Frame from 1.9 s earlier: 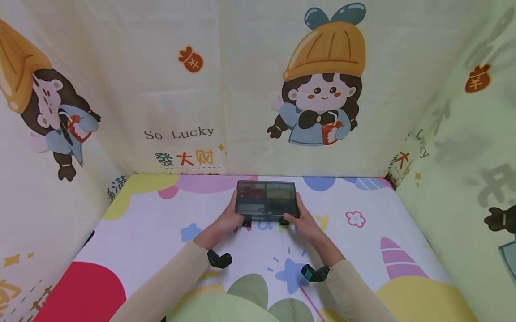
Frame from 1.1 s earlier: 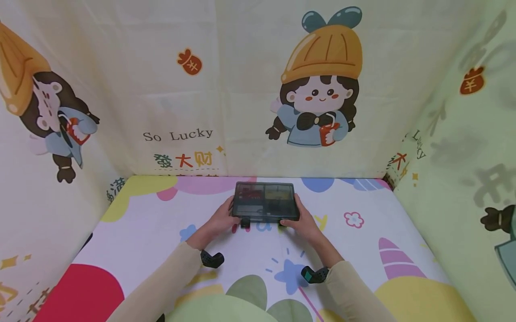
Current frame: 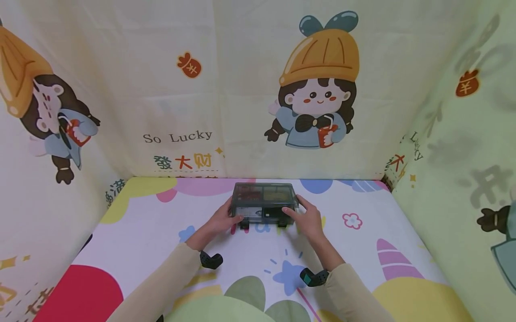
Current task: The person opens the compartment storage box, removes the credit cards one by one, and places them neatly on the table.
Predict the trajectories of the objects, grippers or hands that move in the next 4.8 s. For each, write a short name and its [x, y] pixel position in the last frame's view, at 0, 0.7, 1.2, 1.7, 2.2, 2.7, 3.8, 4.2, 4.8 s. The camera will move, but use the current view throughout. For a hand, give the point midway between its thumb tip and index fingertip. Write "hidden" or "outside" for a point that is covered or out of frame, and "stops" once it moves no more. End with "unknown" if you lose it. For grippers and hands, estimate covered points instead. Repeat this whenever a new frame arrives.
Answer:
right hand: [291, 203] [294, 193] [296, 188] [296, 185] [295, 180] [294, 178] [292, 178] [292, 182] [291, 193]

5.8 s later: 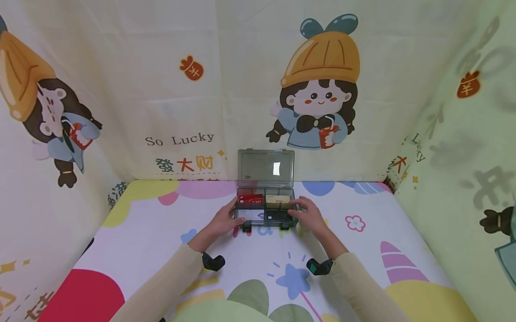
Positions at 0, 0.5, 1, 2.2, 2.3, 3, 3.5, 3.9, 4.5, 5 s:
black credit card: [278, 216] [278, 215] [279, 215] [280, 214] [281, 213] [292, 203] [307, 201] [317, 200] [315, 205] [309, 203]
right hand: [290, 209] [287, 213] [285, 216] [288, 215] [288, 215] [299, 203] [312, 199] [322, 197] [323, 201] [316, 200]

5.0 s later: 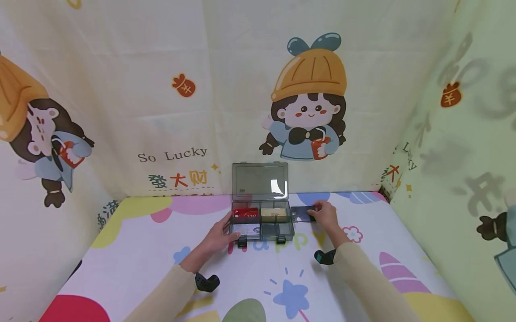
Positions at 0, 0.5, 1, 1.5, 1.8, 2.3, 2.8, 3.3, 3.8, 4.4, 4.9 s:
right hand: [312, 211] [308, 211] [310, 209] [302, 207] [297, 206] [282, 210] [269, 218] [261, 227] [257, 226] [254, 228] [252, 230]

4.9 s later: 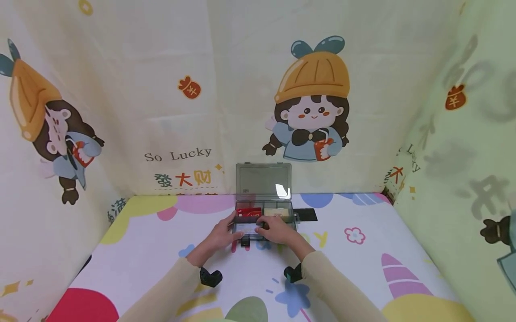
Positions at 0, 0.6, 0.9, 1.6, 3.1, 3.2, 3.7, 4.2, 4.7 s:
pale lavender credit card: [249, 229] [249, 230] [249, 229] [248, 229] [266, 220] [267, 221] [273, 221] [282, 221] [286, 219]
right hand: [255, 230] [254, 231] [254, 229] [257, 231] [274, 217] [276, 217] [281, 217] [290, 217] [295, 216]

